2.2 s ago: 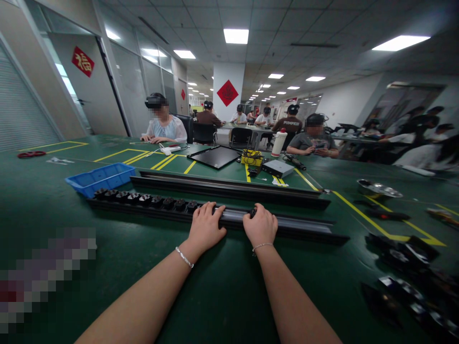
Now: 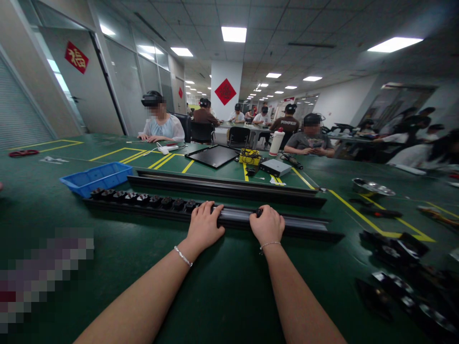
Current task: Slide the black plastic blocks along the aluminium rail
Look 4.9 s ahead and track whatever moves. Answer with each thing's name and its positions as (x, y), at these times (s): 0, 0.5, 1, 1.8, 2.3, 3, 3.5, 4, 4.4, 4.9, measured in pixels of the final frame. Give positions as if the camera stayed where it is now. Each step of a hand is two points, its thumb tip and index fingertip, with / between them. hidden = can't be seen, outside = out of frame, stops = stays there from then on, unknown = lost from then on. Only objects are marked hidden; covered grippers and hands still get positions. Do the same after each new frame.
black plastic block: (259, 212) (261, 213) (261, 212) (264, 212) (266, 214) (267, 214) (269, 213) stops
right hand: (256, 215)/(258, 211) (256, 213)/(259, 214) (257, 213)/(259, 214) (261, 214)/(263, 211) (262, 215)/(266, 212) (264, 215)/(267, 211) (266, 215)/(268, 210) (268, 215)/(271, 213) stops

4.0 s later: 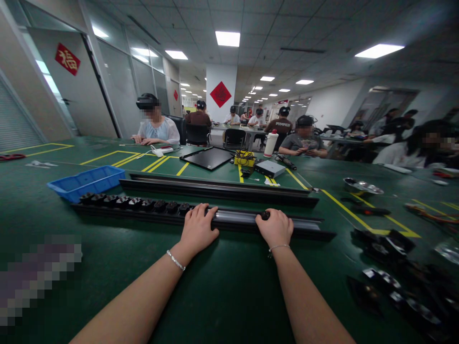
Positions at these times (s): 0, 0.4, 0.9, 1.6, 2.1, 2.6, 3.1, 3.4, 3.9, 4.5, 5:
black plastic block: (265, 215) (266, 215) (266, 216) (267, 215) (269, 214) (270, 217) (270, 215) (270, 215) (271, 215) (272, 214) (275, 215)
right hand: (262, 217)/(265, 214) (263, 217)/(265, 213) (263, 217)/(265, 213) (263, 216)/(266, 211) (265, 216)/(268, 211) (266, 216)/(270, 209) (266, 216)/(269, 209) (267, 216)/(269, 210) (267, 215)/(270, 210) (270, 215)/(271, 211) (272, 215)/(273, 209)

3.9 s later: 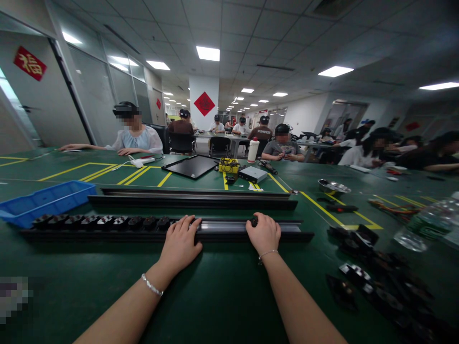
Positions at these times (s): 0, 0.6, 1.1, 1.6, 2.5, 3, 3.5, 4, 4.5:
black plastic block: (255, 221) (256, 220) (258, 221) (259, 220) (263, 221) stops
right hand: (251, 221)/(253, 216) (253, 222)/(254, 217) (255, 221)/(257, 215) (256, 222)/(259, 216) (259, 222)/(263, 215) stops

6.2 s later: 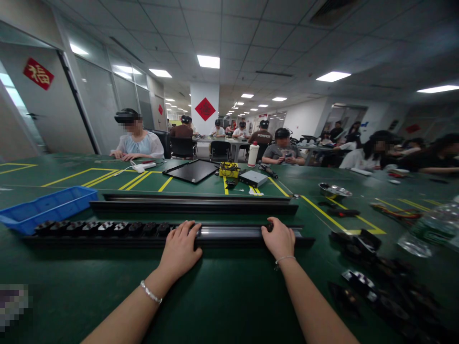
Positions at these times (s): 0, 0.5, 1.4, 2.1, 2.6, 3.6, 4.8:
black plastic block: (270, 226) (271, 227) (275, 227) (277, 226) (277, 226) (281, 226) (284, 226)
right hand: (266, 226)/(267, 220) (268, 226)/(269, 220) (269, 227)/(274, 223) (272, 227)/(275, 222) (272, 227)/(274, 221) (276, 227)/(279, 220) (280, 226)/(281, 221)

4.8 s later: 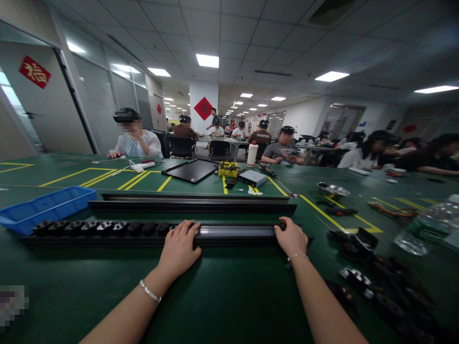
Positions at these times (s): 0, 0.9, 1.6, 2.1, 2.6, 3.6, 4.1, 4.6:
black plastic block: (283, 226) (287, 227) (289, 227) (292, 226) (293, 226) (296, 225) (300, 226) (303, 227)
right hand: (278, 225)/(280, 220) (279, 225)/(290, 223) (282, 225)/(290, 221) (285, 225)/(291, 221) (288, 225)/(292, 221) (291, 226)/(294, 221) (295, 226)/(297, 222) (295, 225)/(303, 219)

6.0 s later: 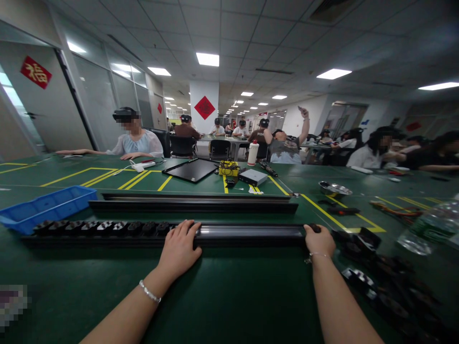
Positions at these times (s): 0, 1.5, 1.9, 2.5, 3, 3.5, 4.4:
left hand: (195, 245)/(200, 224) (200, 242)/(200, 224) (188, 227)/(184, 214) (186, 228)/(183, 221) (188, 228)/(184, 221) (185, 227)/(176, 214) (186, 227)/(180, 214)
right hand: (307, 225)/(313, 226) (316, 227)/(324, 214) (272, 224)/(267, 222) stops

